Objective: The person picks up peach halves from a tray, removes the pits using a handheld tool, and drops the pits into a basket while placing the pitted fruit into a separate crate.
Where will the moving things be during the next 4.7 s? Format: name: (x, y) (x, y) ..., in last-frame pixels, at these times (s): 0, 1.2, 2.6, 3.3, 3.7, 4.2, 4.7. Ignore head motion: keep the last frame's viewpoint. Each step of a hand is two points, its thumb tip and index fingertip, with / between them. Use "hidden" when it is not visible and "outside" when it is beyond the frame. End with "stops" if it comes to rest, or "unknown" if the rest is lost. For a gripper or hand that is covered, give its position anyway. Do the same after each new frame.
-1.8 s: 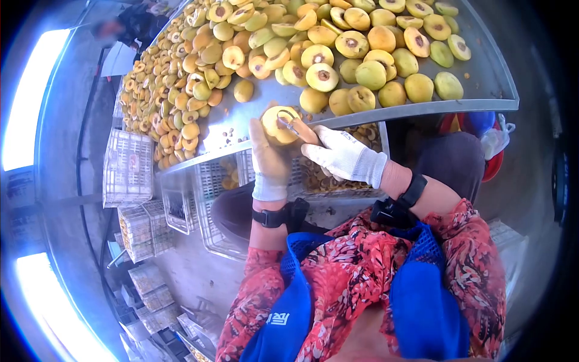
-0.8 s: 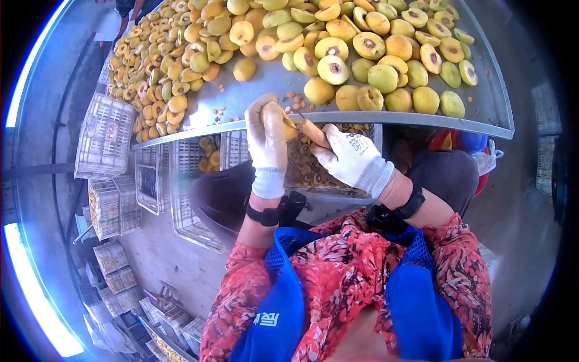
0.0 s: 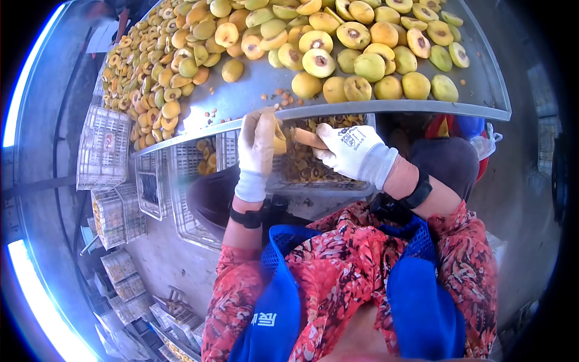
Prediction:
wooden-handled pitting tool: (304, 137) (286, 167) (296, 160) (291, 171) (315, 159) (332, 171) (334, 173)
yellow peach half: (279, 138) (271, 168) (287, 141) (262, 153) (181, 198) hidden hidden
left hand: (265, 113)/(274, 111) (243, 147)/(273, 139) (281, 135)/(274, 116) (234, 151)/(258, 141) (177, 186)/(192, 171) (274, 131)/(272, 128) (266, 132)/(264, 127)
right hand: (319, 151)/(326, 138) (304, 176)/(311, 164) (299, 180)/(307, 181) (293, 183)/(299, 176) (312, 168)/(319, 172) (326, 179)/(339, 181) (327, 180)/(336, 176)

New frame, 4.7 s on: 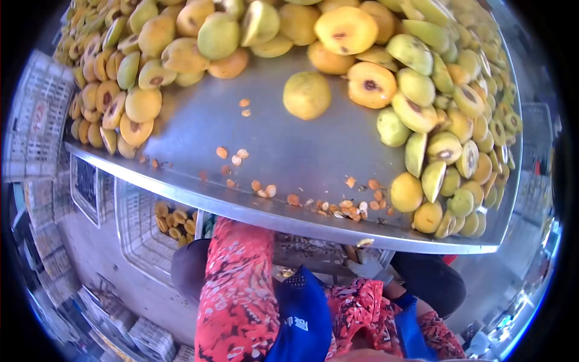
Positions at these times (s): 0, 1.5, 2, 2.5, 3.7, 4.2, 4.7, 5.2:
wooden-handled pitting tool: (350, 252) (428, 281) (425, 298) (414, 308) (385, 284) (369, 273) (349, 307) (360, 312)
yellow peach half: (307, 95) hidden (386, 224) (380, 247) (196, 265) hidden hidden hidden
yellow peach half: hidden hidden hidden hidden hidden hidden (262, 280) (333, 320)
left hand: (258, 151)/(256, 141) (471, 251)/(475, 214) (428, 286)/(440, 255) (416, 312)/(436, 281) (178, 293)/(168, 252) (175, 110)/(136, 82) (222, 290)/(268, 252) (315, 340)/(340, 293)
right hand: (345, 262)/(348, 251) (420, 296)/(415, 278) (417, 316)/(415, 297) (404, 324)/(411, 304) (383, 291)/(364, 300) (367, 286)/(357, 288) (350, 326)/(357, 301) (356, 331)/(360, 307)

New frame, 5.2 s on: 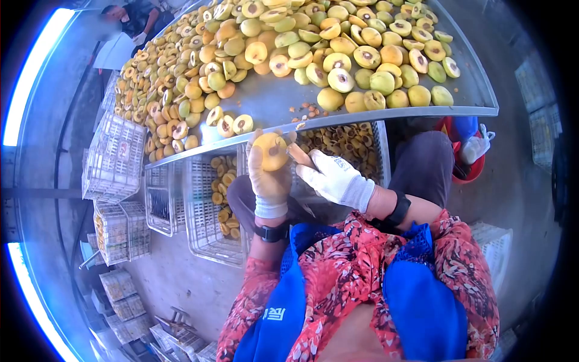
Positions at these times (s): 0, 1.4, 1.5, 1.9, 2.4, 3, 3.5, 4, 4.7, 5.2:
wooden-handled pitting tool: (298, 154) (309, 165) (313, 164) (305, 178) (320, 158) (336, 113) (322, 146) (322, 150) (325, 153) (315, 170)
yellow peach half: (270, 151) (298, 148) (301, 149) (281, 151) hidden hidden hidden hidden hidden hidden
yellow-green peach half: (226, 126) (226, 126) (226, 126) (226, 126) (226, 121) (307, 124) (312, 132) (308, 136) (309, 138) (297, 140)
left hand: (249, 148)/(260, 127) (278, 138)/(285, 132) (285, 141)/(293, 134) (249, 141)/(275, 133) (241, 119)/(228, 109) (307, 114)/(305, 109) (301, 119)/(310, 116) (292, 123)/(300, 119) (299, 128)/(301, 120) (274, 127)/(294, 120)
right hand: (301, 169)/(312, 165) (311, 180)/(320, 185) (317, 178)/(325, 192) (308, 187)/(313, 181) (321, 165)/(323, 181) (330, 131)/(332, 127) (329, 157)/(334, 147) (324, 164)/(330, 162) (323, 170)/(328, 176) (318, 182)/(319, 181)

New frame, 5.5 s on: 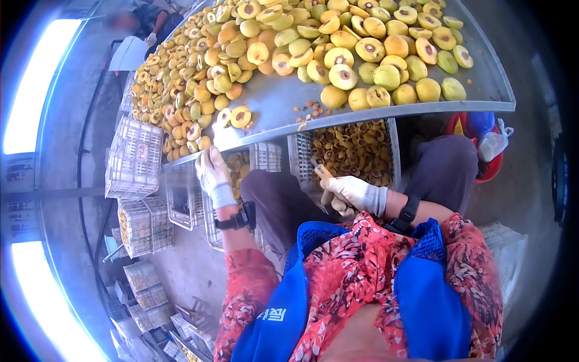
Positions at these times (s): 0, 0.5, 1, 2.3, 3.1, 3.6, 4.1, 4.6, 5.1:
wooden-handled pitting tool: (322, 172) (322, 152) (310, 151) (322, 163) (323, 137) (321, 143) (323, 147) (328, 153) (334, 147)
yellow-orange peach half: (241, 116) (258, 112) (296, 143) hidden hidden hidden hidden hidden hidden
yellow peach half: (223, 118) (223, 118) (223, 118) (228, 109) (300, 128) (303, 134) (305, 140) (305, 144) (317, 138)
left hand: (217, 144)/(210, 142) (260, 112)/(249, 102) (269, 132)/(285, 122) (231, 105)/(217, 108) (275, 124)/(296, 108) (274, 127)/(299, 111) (298, 129)/(295, 118) (291, 124)/(309, 126) (296, 119)/(314, 117)
right hand: (323, 180)/(327, 199) (320, 165)/(327, 169) (312, 165)/(324, 157) (321, 171)/(325, 185) (324, 151)/(335, 146) (325, 156)/(332, 153) (329, 161)/(339, 152) (335, 167)/(339, 159) (335, 161)/(342, 159)

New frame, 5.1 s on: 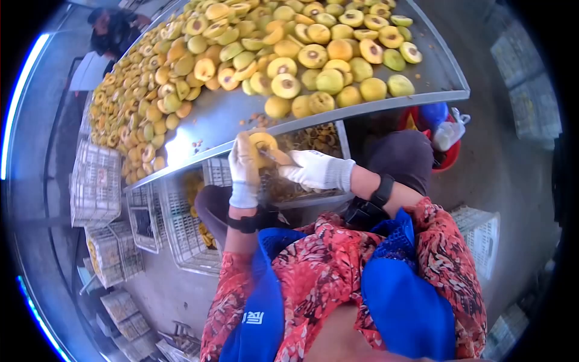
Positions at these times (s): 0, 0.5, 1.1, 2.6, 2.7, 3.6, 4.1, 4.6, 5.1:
wooden-handled pitting tool: (278, 157) (277, 158) (274, 159) (288, 148) (284, 146) (281, 164) (275, 173) (275, 173) (279, 177)
small greenish peach half: (172, 102) (172, 102) (172, 102) (172, 102) (168, 100) (255, 166) (254, 167) (260, 169) (261, 172)
left hand: (239, 133)/(257, 129) (243, 134)/(252, 127) (246, 137)/(253, 128) (164, 124)/(146, 122) (176, 103)/(155, 98) (242, 167)/(257, 144) (231, 159)/(263, 148) (235, 159)/(267, 153) (238, 153)/(265, 163)
right hand: (279, 170)/(288, 167) (276, 169)/(283, 173) (276, 171)/(286, 178) (288, 146)/(286, 156) (288, 144)/(283, 156) (282, 173)/(281, 183) (282, 186)/(289, 177) (285, 186)/(293, 177) (290, 189)/(297, 180)

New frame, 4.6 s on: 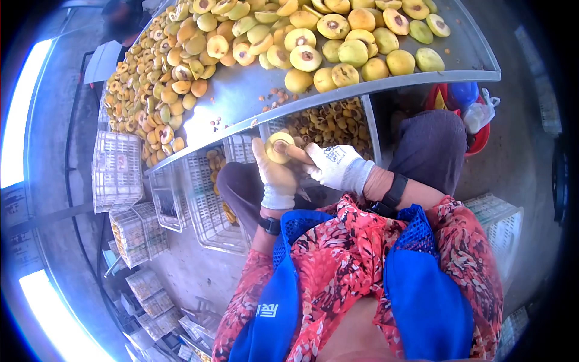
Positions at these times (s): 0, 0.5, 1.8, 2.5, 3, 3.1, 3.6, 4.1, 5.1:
wooden-handled pitting tool: (296, 152) (300, 155) (289, 172) (323, 166) (418, 74) (411, 74) (410, 76) (407, 80) (376, 79)
left hand: (252, 138)/(287, 130) (256, 131)/(285, 140) (245, 141)/(274, 129) (220, 162)/(238, 151) (349, 169)/(351, 167) (347, 160)/(345, 159) (315, 127)/(311, 121) (331, 152)/(329, 142) (306, 67)/(291, 49)
right hand: (306, 166)/(315, 156) (312, 168)/(320, 159) (292, 186)/(299, 182) (327, 179)/(337, 176) (411, 85)/(396, 90) (404, 87)/(392, 91) (401, 90)/(390, 93) (401, 90)/(391, 94) (372, 93)/(367, 97)

